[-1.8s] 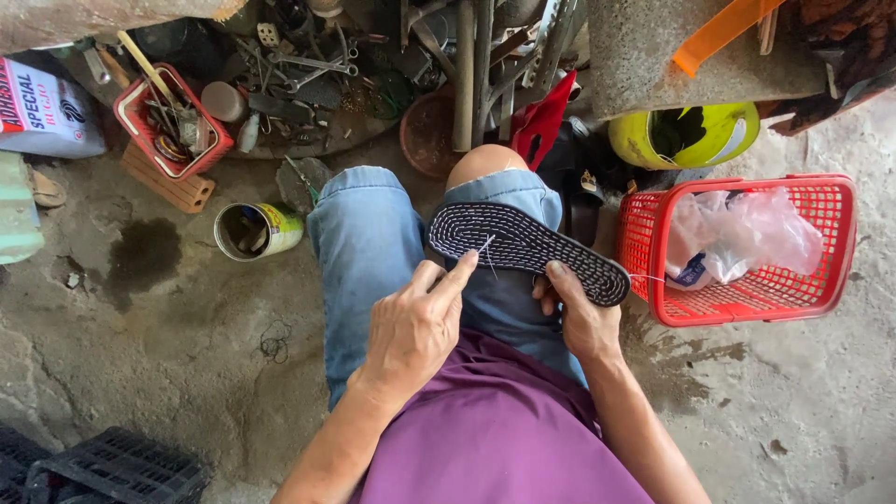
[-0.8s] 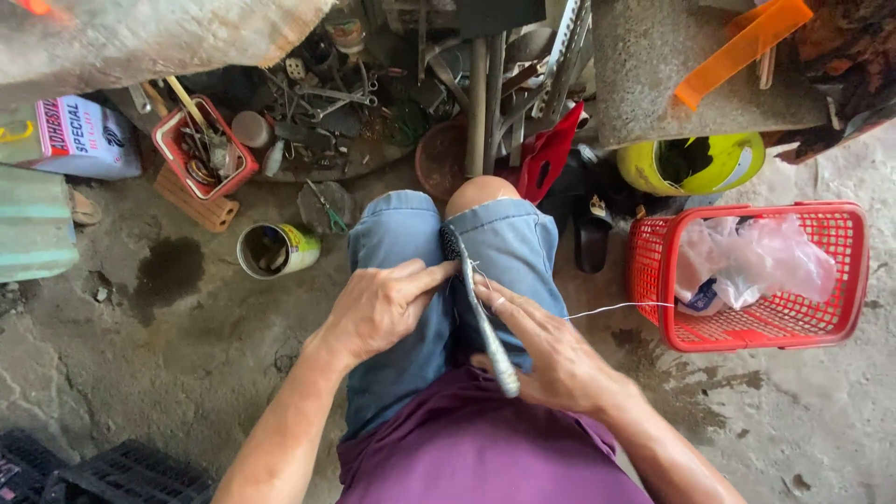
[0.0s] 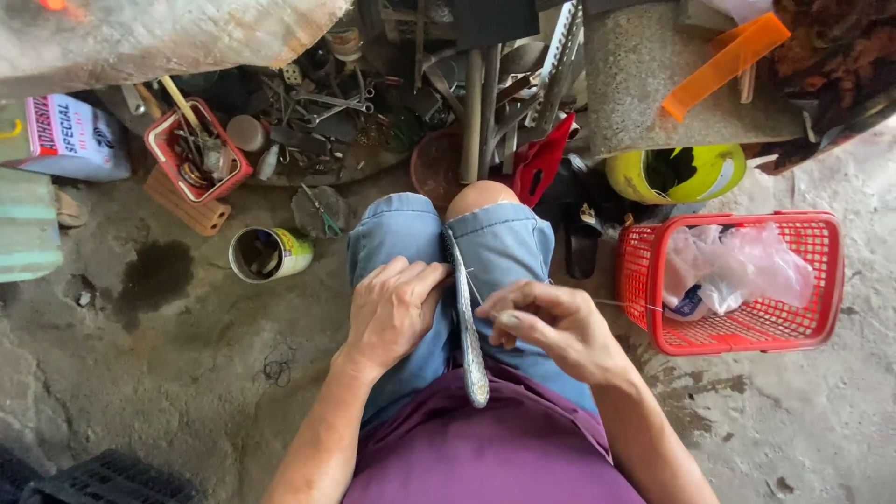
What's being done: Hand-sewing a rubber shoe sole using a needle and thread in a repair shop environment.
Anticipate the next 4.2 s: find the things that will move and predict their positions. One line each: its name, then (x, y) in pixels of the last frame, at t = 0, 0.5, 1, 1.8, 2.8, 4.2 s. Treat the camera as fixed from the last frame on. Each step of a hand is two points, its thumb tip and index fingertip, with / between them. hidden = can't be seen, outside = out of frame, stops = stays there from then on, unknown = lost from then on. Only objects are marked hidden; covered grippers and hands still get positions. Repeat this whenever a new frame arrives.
black rubber shoe sole with white stitching: (466, 319) (465, 305) (427, 313) (496, 290) (467, 305) (505, 316)
sewing awl needle: (466, 272) (468, 262) (465, 273) (461, 290) hidden hidden
white thread: (602, 301) (591, 263) (605, 291) (610, 317) (551, 262) (684, 308)
left hand: (443, 280)/(445, 282) (439, 275)/(438, 279) (399, 337)/(351, 342) (451, 281)/(447, 277) (454, 296)/(458, 291) (414, 297)/(416, 282)
right hand: (501, 320)/(494, 325) (486, 283)/(480, 243) (486, 314)/(508, 325) (498, 309)/(503, 281) (593, 283)/(600, 262) (531, 401)/(517, 298)

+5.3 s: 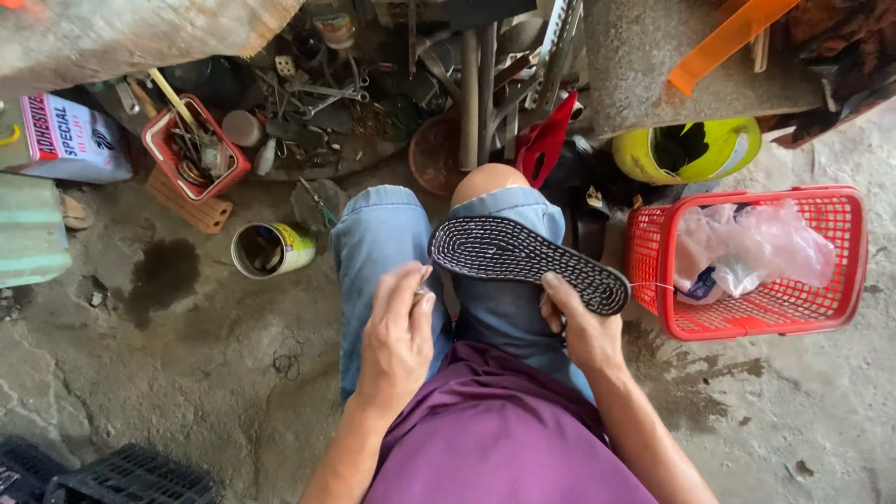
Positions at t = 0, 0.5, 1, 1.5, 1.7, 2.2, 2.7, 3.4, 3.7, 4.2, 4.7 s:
black rubber shoe sole with white stitching: (529, 259) (526, 260) (527, 260) (486, 285) (482, 285) (443, 310) (452, 307) (454, 295) (425, 301) (476, 282) (485, 277)
sewing awl needle: (424, 277) (491, 271) (489, 262) (461, 261) (465, 257) (429, 271) hidden hidden hidden (450, 279) (455, 284)
white thread: (650, 284) (650, 284) (650, 284) (604, 287) (604, 282) (511, 288) (607, 265) (607, 276) (625, 279) (642, 308) (605, 303)
left hand: (426, 292)/(429, 267) (466, 314)/(483, 288) (464, 308)/(478, 280) (424, 289)/(453, 266) (426, 278)/(460, 264) (411, 274)/(424, 277) (438, 265)/(440, 270) (440, 262)/(433, 268) (413, 296)/(369, 306) (484, 308)/(427, 299) (448, 274)/(446, 267)
right hand: (545, 271)/(543, 310) (545, 275)/(538, 298) (547, 276)/(540, 300) (488, 303)/(493, 273) (485, 308)/(483, 274) (548, 292)/(547, 279) (485, 304)/(483, 300) (479, 267)/(475, 240) (474, 273)/(471, 235) (573, 346)/(545, 340) (498, 296)/(504, 263)

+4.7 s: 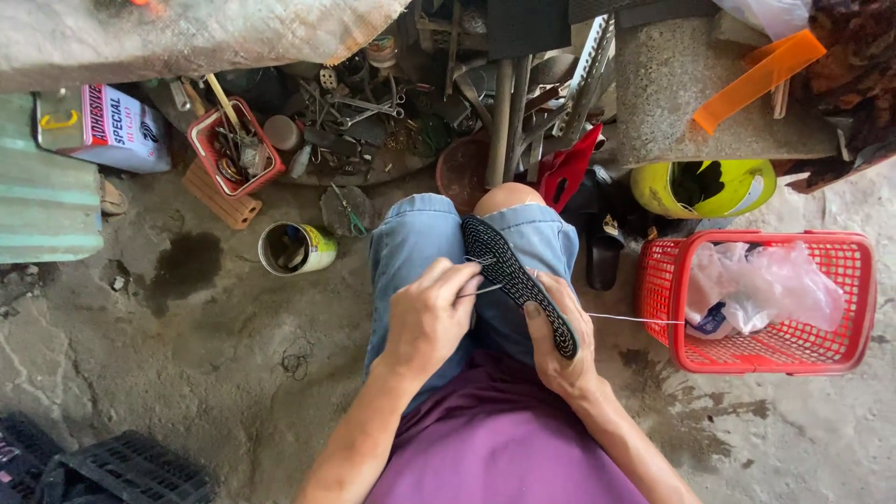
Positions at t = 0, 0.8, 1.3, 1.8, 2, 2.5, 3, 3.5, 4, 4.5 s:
black rubber shoe sole with white stitching: (518, 283) (518, 287) (523, 285) (522, 283) (518, 285) (517, 290) (524, 286) (555, 273) (559, 280) (559, 280)
sewing awl needle: (487, 288) (492, 305) (503, 286) (507, 283) (488, 280) (509, 278) (516, 277) (457, 278) (524, 274) (540, 272)
white thread: (630, 318) (630, 315) (633, 316) (632, 312) (630, 310) (636, 321) (637, 329) (662, 309) stops
left hand: (481, 278)/(480, 271) (478, 287)/(471, 306) (481, 263)/(496, 246) (484, 268)/(488, 264) (496, 281)/(497, 275) (503, 284)/(503, 272) (509, 283)/(508, 272) (465, 299)/(463, 265) (500, 309)/(518, 283) (513, 307)/(533, 283)
right hand: (529, 302)/(537, 271) (531, 308)/(525, 281) (537, 300)/(532, 280) (535, 297)/(534, 273) (517, 308)/(541, 274) (580, 356)/(564, 327) (571, 371)/(572, 351) (590, 298)/(587, 316) (595, 306)/(589, 313) (595, 310)/(590, 319)

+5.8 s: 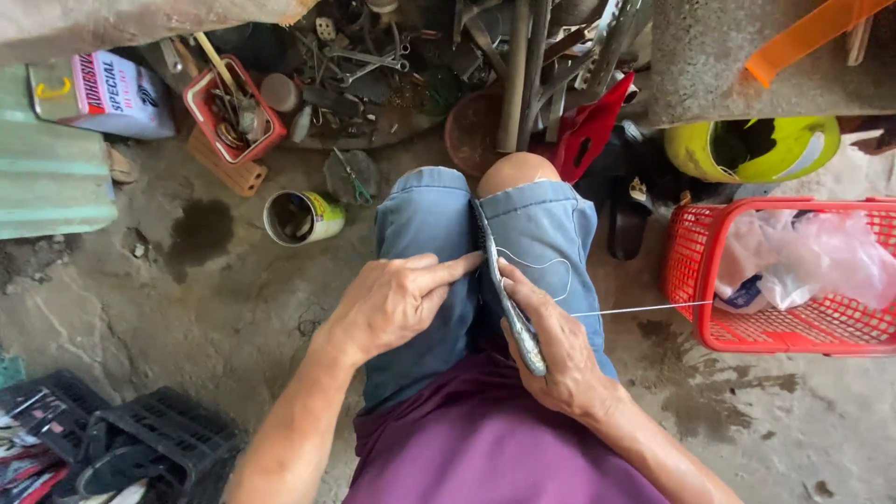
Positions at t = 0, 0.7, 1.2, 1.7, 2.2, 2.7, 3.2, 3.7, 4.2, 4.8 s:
black rubber shoe sole with white stitching: (504, 287) (468, 292) (470, 294) (442, 292) (498, 275) (524, 282) (518, 289) (521, 292) (520, 284) (516, 287)
sewing awl needle: (484, 252) (455, 262) (459, 268) (463, 274) (468, 280) (477, 284) (481, 282) (486, 281) (491, 280) (496, 272)
white thread: (633, 309) (559, 262) (649, 268) (646, 279) (664, 325) (645, 314) (638, 313) (644, 316) (642, 313) (641, 321)
left hand: (444, 277)/(482, 258) (436, 272)/(445, 276) (463, 263)/(447, 277) (427, 287)/(388, 295) (503, 316)/(446, 303) (462, 271)/(461, 265) (490, 311)/(495, 317) (490, 292)/(514, 261) (487, 278)/(466, 289) (490, 274)/(492, 263)
right hand: (507, 322)/(504, 282) (542, 299)/(547, 279) (512, 299)/(505, 290) (504, 281)/(506, 235) (576, 366)/(558, 384) (549, 311)/(542, 269) (540, 327)/(537, 291) (538, 326)/(536, 287) (542, 323)/(542, 285) (534, 333)/(540, 293)

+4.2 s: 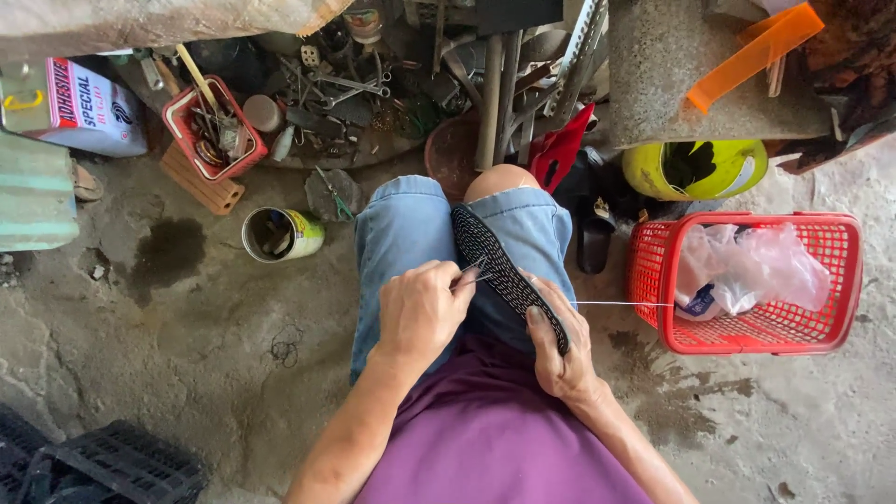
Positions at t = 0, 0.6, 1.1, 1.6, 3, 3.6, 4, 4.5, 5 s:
black rubber shoe sole with white stitching: (510, 277) (505, 281) (503, 287) (515, 298) (550, 253) (551, 253) (551, 252) (505, 255) (490, 255)
sewing awl needle: (479, 279) (486, 269) (486, 271) (512, 299) (537, 287) (550, 280) (546, 279) (504, 275) (489, 269)
white thread: (619, 302) (618, 310) (615, 313) (630, 314) (673, 280) (673, 280) (673, 280) (634, 286) (603, 287)
left hand: (476, 277)/(455, 288) (480, 270)/(481, 261) (480, 273)/(483, 269) (497, 284)/(501, 288) (502, 323)/(519, 291) (512, 312)/(535, 282) (503, 312)/(532, 282) (468, 305)/(494, 287) (449, 294)/(487, 272)
right hand: (531, 312)/(529, 278) (523, 324)/(527, 286) (567, 381)/(571, 369) (621, 356)/(605, 347) (571, 298)/(557, 303) (570, 299)/(555, 310) (569, 299)/(551, 315) (525, 303)/(528, 286) (510, 301)/(510, 281)

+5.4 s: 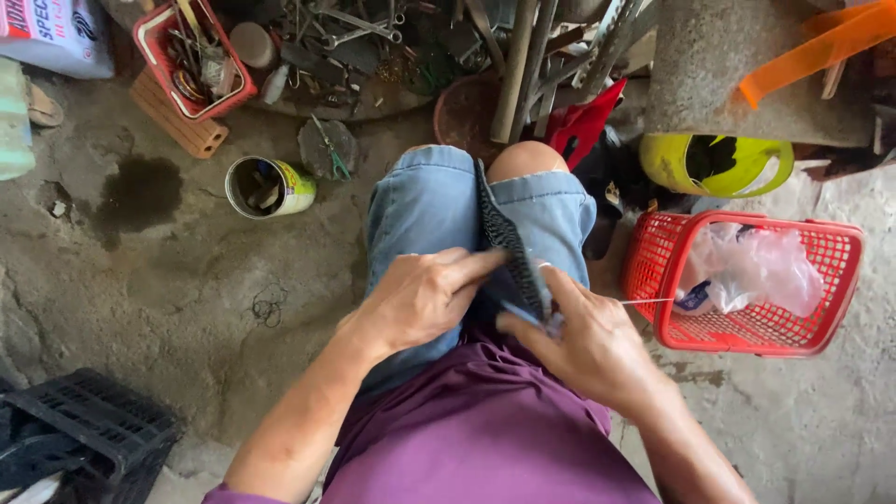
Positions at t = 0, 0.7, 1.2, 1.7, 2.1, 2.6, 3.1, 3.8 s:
black rubber shoe sole with white stitching: (510, 245) (485, 249) (485, 246) (495, 251) (511, 251) (518, 246) stops
sewing awl needle: (507, 260) (499, 258) (465, 263) (459, 278) (477, 261) (510, 280) (505, 271) (508, 273)
white thread: (643, 301) (634, 284) (634, 277) (533, 312) (649, 319) (647, 307) (653, 315) (654, 310)
left hand: (474, 275)/(509, 262) (468, 262)/(460, 276) (477, 282)/(429, 284) (497, 313)/(429, 306) (503, 301)/(464, 274) (511, 304)/(514, 304) (499, 273)/(486, 281) (500, 269)/(493, 258)
right hand: (517, 328)/(540, 283) (552, 314)/(531, 320) (518, 288)/(517, 240) (555, 362)/(537, 355) (527, 307)/(554, 265) (543, 287)/(539, 290) (543, 284)/(547, 298) (546, 287)/(548, 298)

